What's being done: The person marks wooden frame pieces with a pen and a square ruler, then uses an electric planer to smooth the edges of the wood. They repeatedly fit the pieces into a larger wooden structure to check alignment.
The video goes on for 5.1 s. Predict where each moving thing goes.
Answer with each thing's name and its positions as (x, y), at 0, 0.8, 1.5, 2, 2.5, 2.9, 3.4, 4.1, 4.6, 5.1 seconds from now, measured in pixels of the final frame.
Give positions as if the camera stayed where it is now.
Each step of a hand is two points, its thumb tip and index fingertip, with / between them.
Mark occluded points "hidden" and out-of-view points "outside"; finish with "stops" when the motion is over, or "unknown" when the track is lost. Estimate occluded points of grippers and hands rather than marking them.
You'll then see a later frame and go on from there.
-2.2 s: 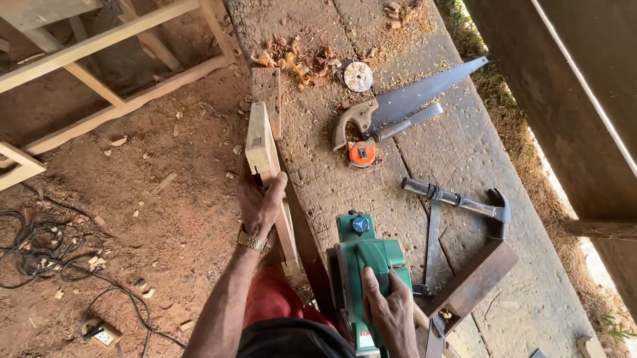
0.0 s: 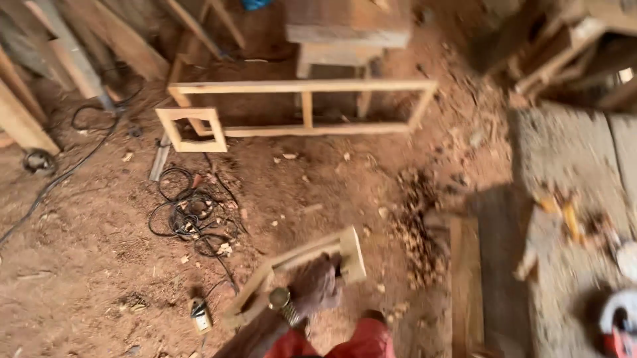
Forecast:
small wooden door frame with curved rails: (294, 273) (255, 131) (268, 113) (269, 110) (269, 109) (270, 109) (276, 112) (285, 111) stops
left hand: (338, 281)/(339, 254) (236, 137)/(212, 134) (253, 115)/(242, 112) (256, 117)/(245, 112) (254, 120)/(242, 116) (258, 121)/(246, 117) (250, 114)/(251, 111) (251, 131)/(244, 117) (249, 118)/(248, 114) (253, 119)/(251, 115)
right hand: (447, 281)/(495, 259) (285, 120)/(291, 112) (289, 109)/(306, 101) (293, 110)/(316, 100) (300, 116)/(313, 102) (290, 114)/(313, 99) (295, 110)/(309, 98) (294, 123)/(312, 111) (299, 123)/(323, 113) (298, 122)/(322, 113)

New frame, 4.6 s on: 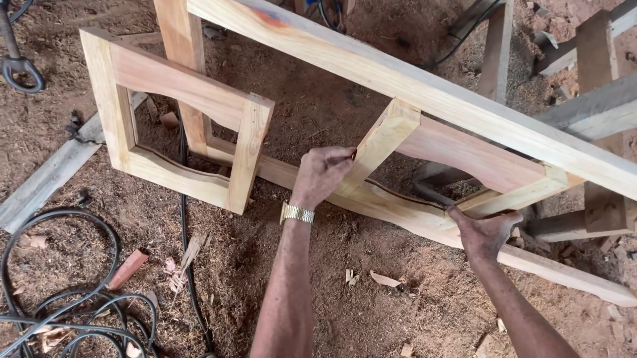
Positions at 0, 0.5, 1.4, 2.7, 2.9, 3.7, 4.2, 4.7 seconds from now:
small wooden door frame with curved rails: (446, 174) (445, 182) (444, 183) (423, 169) (422, 170) (419, 167) (410, 162) (398, 160)
left hand: (347, 162)/(350, 151) (368, 174)/(362, 159) (360, 160)/(368, 132) (373, 162)/(342, 130) (371, 161)/(335, 127) (365, 188)/(348, 161) (344, 200)/(334, 184) (332, 204)/(317, 177)
right hand: (446, 211)/(526, 216) (451, 211)/(523, 215) (448, 210)/(511, 206) (494, 217)/(526, 191) (493, 218)/(524, 189) (474, 199)/(548, 191) (485, 211)/(539, 181) (478, 210)/(534, 181)

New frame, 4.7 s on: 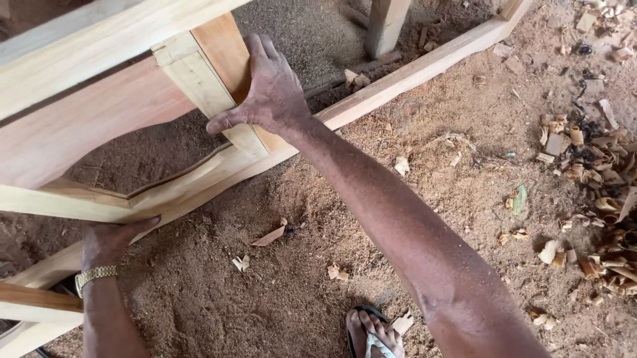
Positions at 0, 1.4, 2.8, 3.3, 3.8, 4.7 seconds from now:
small wooden door frame with curved rails: (124, 149) (165, 141) (170, 128) (170, 122) (173, 115) (143, 156)
left hand: (158, 224)/(128, 213) (142, 214)/(55, 201) (109, 211)/(93, 202) (102, 210)/(82, 197) (104, 192)/(87, 181) (85, 199)/(82, 217)
right hand: (211, 132)/(247, 36) (219, 122)/(253, 58) (239, 108)/(263, 45) (248, 105)/(267, 43) (244, 106)/(295, 33) (216, 117)/(257, 55)

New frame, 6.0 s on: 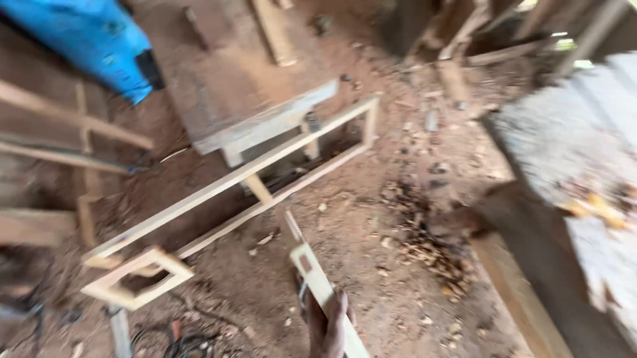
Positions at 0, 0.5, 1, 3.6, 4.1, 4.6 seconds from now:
small wooden door frame with curved rails: (328, 303) outside outside (597, 342) (552, 324) outside
left hand: (341, 293)/(330, 284) outside outside outside outside outside

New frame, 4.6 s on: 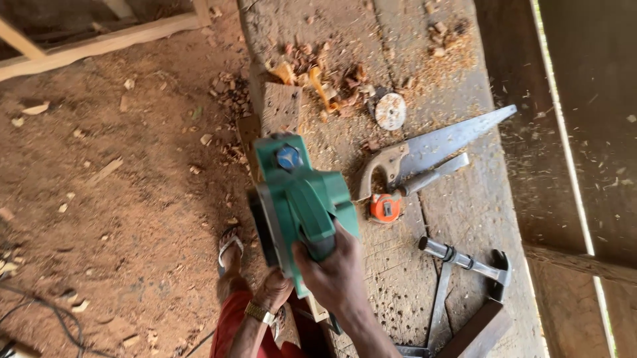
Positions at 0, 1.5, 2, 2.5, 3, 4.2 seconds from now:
small wooden door frame with curved rails: (299, 273) (295, 217) (291, 219) (281, 211) (304, 275) (288, 228)
green electric planer: (304, 209) hidden (332, 331) (309, 285) (284, 212) (310, 161)
left hand: (292, 270)/(297, 268) (292, 244)/(299, 243) (291, 248)/(294, 236) (295, 264)/(295, 264) (293, 266)/(285, 274) (283, 250)/(289, 237)

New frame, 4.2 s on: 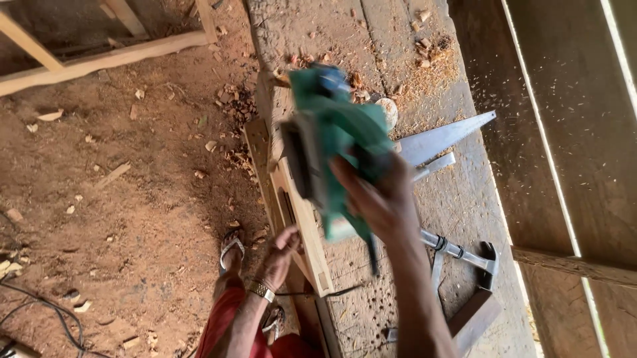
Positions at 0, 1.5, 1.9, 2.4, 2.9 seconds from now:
small wooden door frame with curved rails: (301, 224) (274, 281) (278, 297) (318, 240) (317, 223)
green electric planer: (336, 144) (430, 298) (444, 328) (417, 335) (389, 347)
left hand: (297, 243)/(301, 233) (150, 285)/(212, 261) (214, 295)/(239, 254) (306, 223)/(300, 227) (304, 203)/(308, 219)
right hand: (339, 171)/(342, 165) (439, 284)/(447, 284) (464, 309)/(456, 313) outside/(428, 347) outside/(413, 356)

